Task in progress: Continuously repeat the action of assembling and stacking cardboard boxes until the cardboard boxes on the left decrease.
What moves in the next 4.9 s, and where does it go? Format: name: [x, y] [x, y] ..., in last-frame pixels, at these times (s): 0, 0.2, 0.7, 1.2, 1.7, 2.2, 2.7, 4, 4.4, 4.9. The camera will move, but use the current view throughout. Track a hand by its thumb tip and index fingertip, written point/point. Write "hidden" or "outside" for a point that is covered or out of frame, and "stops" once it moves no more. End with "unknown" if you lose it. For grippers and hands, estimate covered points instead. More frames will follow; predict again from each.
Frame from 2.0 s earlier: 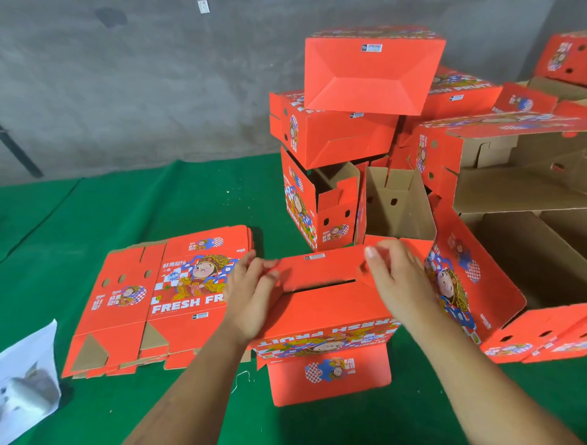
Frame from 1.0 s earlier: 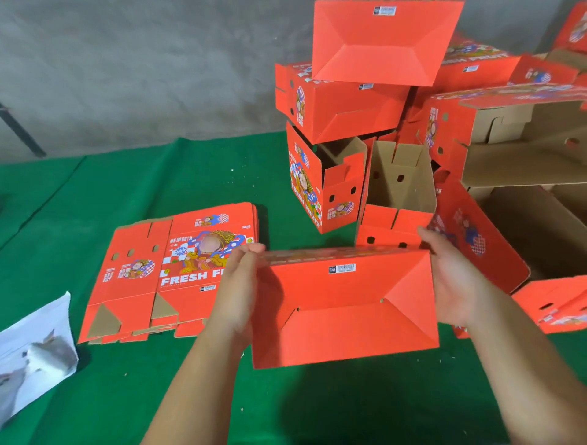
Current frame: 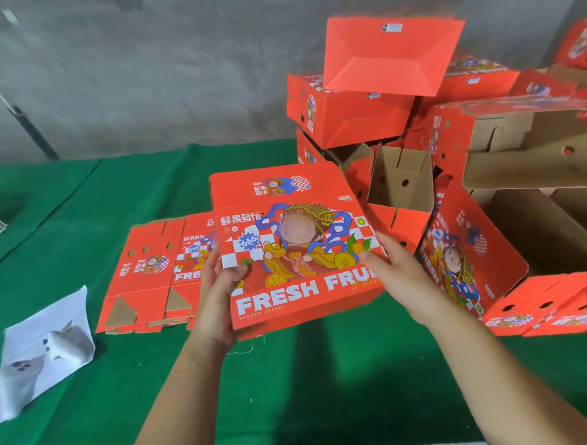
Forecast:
red fresh fruit cardboard box: [293, 246] [282, 218] [303, 236] [300, 193] [307, 180] stops
red fresh fruit cardboard box: [170, 271] [170, 271] [170, 271] [170, 271] [187, 261] [188, 258] [242, 232] [327, 266] [321, 260] [286, 257]
left hand: [247, 268]/[232, 251] [255, 249]/[214, 226] [309, 263]/[272, 243] [291, 237]/[285, 224] [240, 294]/[245, 275] [246, 311]/[238, 275] [218, 296]/[173, 288] [322, 353]/[297, 324] [332, 362]/[278, 322] [260, 327]/[250, 303]
right hand: [359, 252]/[358, 235] [346, 255]/[356, 215] [327, 279]/[333, 240] [313, 235]/[322, 224] [263, 286]/[262, 283] [270, 280]/[266, 278] [302, 235]/[287, 223] [426, 289]/[420, 288] [424, 275]/[410, 253] [384, 237]/[379, 215]

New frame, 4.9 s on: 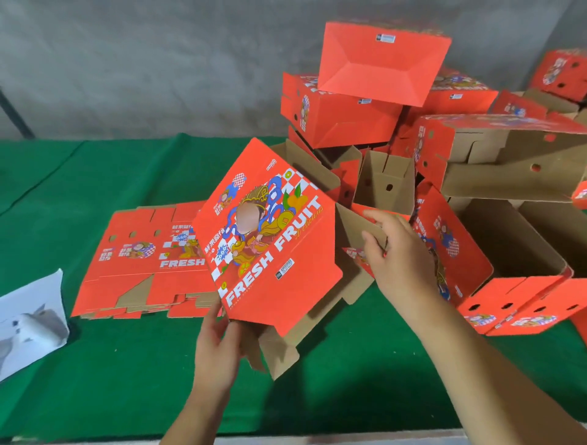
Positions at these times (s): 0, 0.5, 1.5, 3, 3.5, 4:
red fresh fruit cardboard box: [273, 248] [220, 279] [231, 266] [234, 280] [296, 325] [268, 306]
left hand: [244, 314]/[235, 291] [153, 309]/[161, 278] [154, 259]/[174, 237] [156, 286]/[173, 275] [252, 321]/[265, 306] [155, 320]/[200, 293]
right hand: [367, 233]/[364, 212] [336, 226]/[336, 230] [355, 203]/[351, 215] [336, 254]/[329, 252] unknown

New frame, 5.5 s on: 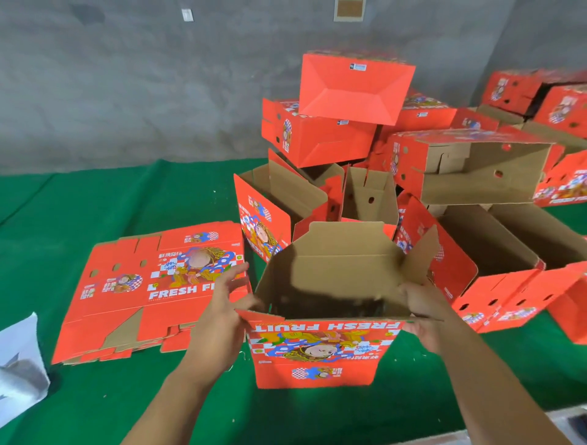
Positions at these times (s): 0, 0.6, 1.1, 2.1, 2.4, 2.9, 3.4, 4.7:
red fresh fruit cardboard box: [330, 307] [328, 307] [320, 301] [328, 300] [329, 312] [329, 308] [342, 204] [344, 138]
left hand: [241, 314]/[244, 278] [262, 281]/[253, 258] [274, 284]/[257, 258] [297, 271]/[284, 244] [300, 268]/[285, 259] [290, 254]/[272, 252] [215, 105]/[238, 133] [288, 190]/[278, 155]
right hand: [398, 288]/[389, 289] [391, 282]/[385, 290] [385, 287]/[391, 253] [389, 260]/[380, 274] [349, 276]/[362, 256] [367, 246]/[378, 247] [443, 120]/[430, 120] [392, 168]/[402, 151]

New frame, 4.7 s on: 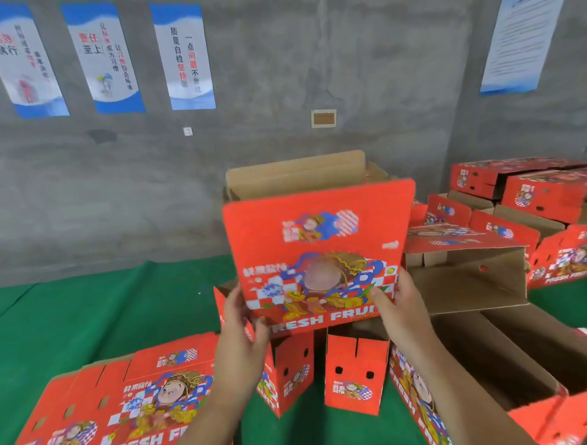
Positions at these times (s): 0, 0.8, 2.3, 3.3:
red fresh fruit cardboard box: [319, 252] [369, 243] stops
red fresh fruit cardboard box: [128, 404] [128, 404] [109, 403] outside
left hand: [261, 320]/[249, 285] [311, 314]/[321, 308] outside outside/[208, 390]
right hand: [370, 287]/[377, 269] [316, 328]/[308, 301] [204, 384]/[197, 382] [252, 370]/[245, 366]

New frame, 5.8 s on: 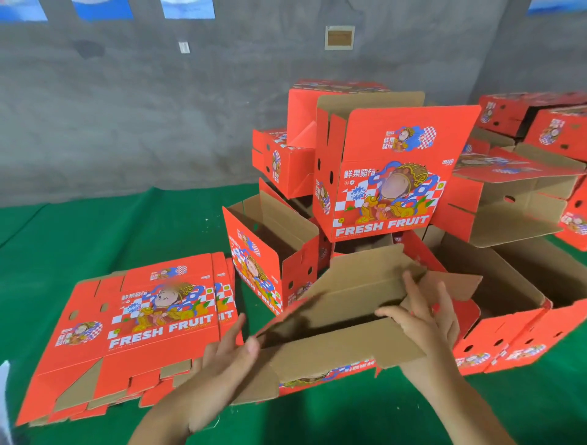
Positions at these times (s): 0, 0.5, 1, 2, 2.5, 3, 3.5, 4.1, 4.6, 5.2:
red fresh fruit cardboard box: hidden [332, 320] [334, 310] [334, 327] [334, 338] [341, 337] [304, 340] [232, 312] [249, 229] [247, 184]

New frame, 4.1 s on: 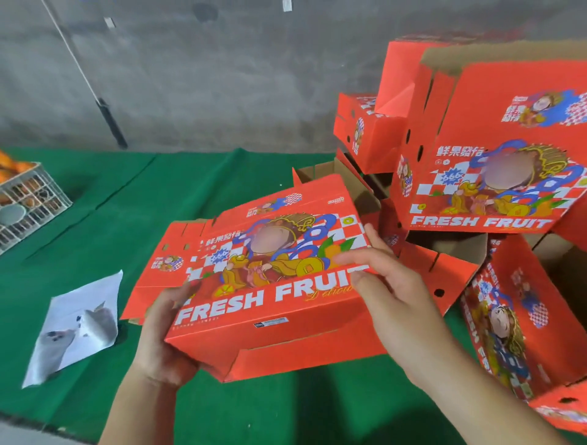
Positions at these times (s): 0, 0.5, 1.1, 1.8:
red fresh fruit cardboard box: [280, 280] [310, 198] [320, 151] [308, 171]
left hand: [193, 289]/[218, 282] [223, 219]/[246, 208] [303, 182]/[285, 173] [263, 176]/[260, 194]
right hand: [348, 272]/[327, 257] [384, 178]/[376, 159] [367, 164]/[379, 139] [333, 220]/[341, 187]

